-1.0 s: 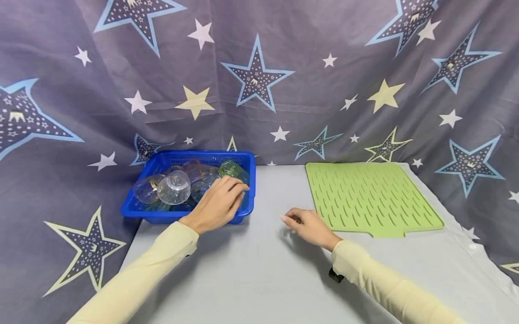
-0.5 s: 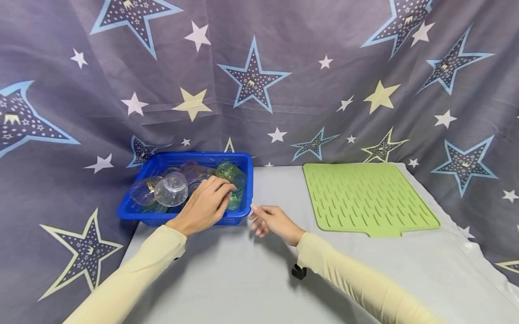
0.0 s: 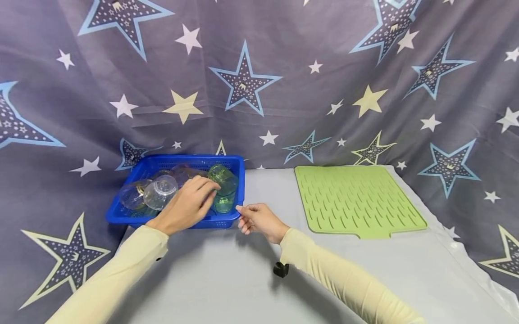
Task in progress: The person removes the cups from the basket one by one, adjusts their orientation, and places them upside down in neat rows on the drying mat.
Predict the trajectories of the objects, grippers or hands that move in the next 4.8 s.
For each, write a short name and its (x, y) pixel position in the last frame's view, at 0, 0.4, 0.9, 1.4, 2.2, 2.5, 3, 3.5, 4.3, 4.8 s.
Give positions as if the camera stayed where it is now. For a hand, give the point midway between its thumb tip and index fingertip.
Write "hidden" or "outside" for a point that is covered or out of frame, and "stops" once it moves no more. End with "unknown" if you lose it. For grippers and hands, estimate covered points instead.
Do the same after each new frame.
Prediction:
clear plastic cup: (161, 191) (161, 191) (161, 191) (162, 189) (163, 176) (175, 174) (208, 179) (237, 188) (274, 182) (299, 177)
left hand: (212, 191) (172, 180) (147, 185) (139, 186) (142, 174) (155, 175) (189, 179) (220, 188) (234, 217) (233, 217)
right hand: (232, 214) (231, 213) (232, 213) (232, 214) (234, 212) (236, 211) (234, 196) (240, 184) (275, 181) (298, 175)

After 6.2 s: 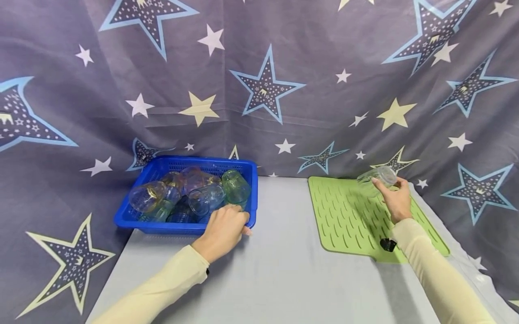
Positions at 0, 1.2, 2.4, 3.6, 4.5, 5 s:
clear plastic cup: (378, 179) (408, 182) (400, 186) stops
right hand: (376, 177) (408, 180) (402, 184) (412, 200) (355, 193) (317, 197)

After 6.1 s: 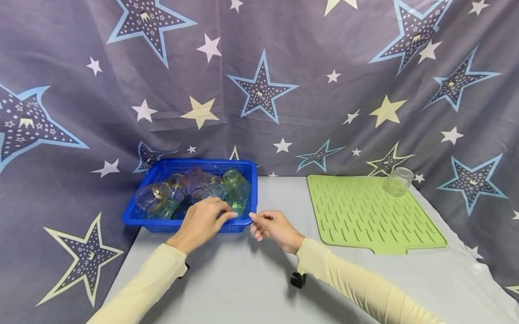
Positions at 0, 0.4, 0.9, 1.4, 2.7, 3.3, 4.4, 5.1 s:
amber plastic cup: (153, 196) (153, 196) (153, 196) (155, 196) (151, 185) (173, 182) (231, 198) (259, 199)
left hand: (228, 214) (196, 190) (148, 191) (138, 193) (132, 186) (156, 185) (217, 200) (238, 215)
right hand: (244, 218) (244, 219) (245, 219) (245, 220) (244, 219) (245, 219) (238, 206) (257, 197)

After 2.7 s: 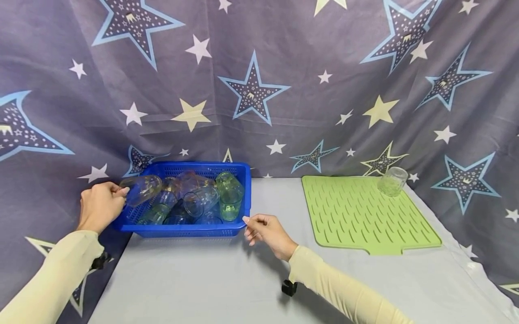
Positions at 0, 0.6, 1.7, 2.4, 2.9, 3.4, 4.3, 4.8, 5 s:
amber plastic cup: (141, 189) (164, 186) (221, 202) (250, 203) (271, 196) (291, 193) (333, 184) (349, 184) (357, 182)
left hand: (122, 191) (146, 189) (209, 204) (230, 218) (237, 224) stops
right hand: (237, 222) (237, 222) (230, 210) (250, 200) (271, 194) (289, 188) (328, 180) (346, 178) (354, 176)

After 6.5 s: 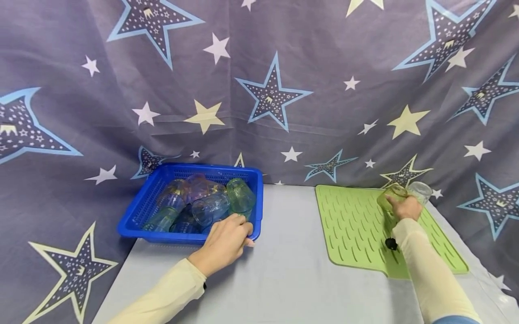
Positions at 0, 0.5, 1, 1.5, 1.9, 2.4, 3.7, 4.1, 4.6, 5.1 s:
left hand: (246, 238) (246, 238) (246, 237) (246, 237) (245, 237) (244, 237) (237, 228) (186, 196) (160, 198) (158, 196)
right hand: (386, 198) (385, 206) (386, 206) (370, 202) (350, 202) (318, 208) (249, 233) stops

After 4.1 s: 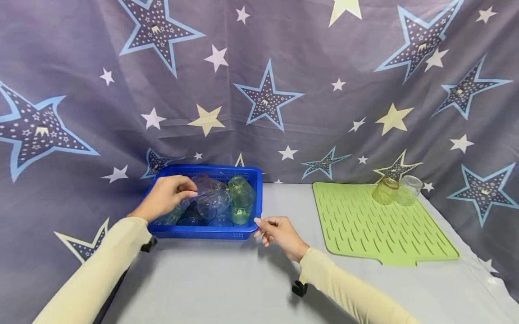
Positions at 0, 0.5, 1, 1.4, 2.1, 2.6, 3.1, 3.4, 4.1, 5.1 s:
amber plastic cup: (179, 193) (179, 193) (179, 193) (179, 194) (170, 185) (179, 181) (190, 175) (206, 180) (234, 195) (265, 204)
left hand: (191, 193) (166, 196) (165, 195) (159, 193) (153, 186) (160, 185) (173, 183) (187, 187) (212, 200) (244, 222)
right hand: (248, 223) (250, 222) (250, 222) (250, 223) (250, 222) (250, 223) (249, 224) (250, 223) (253, 220) (266, 199)

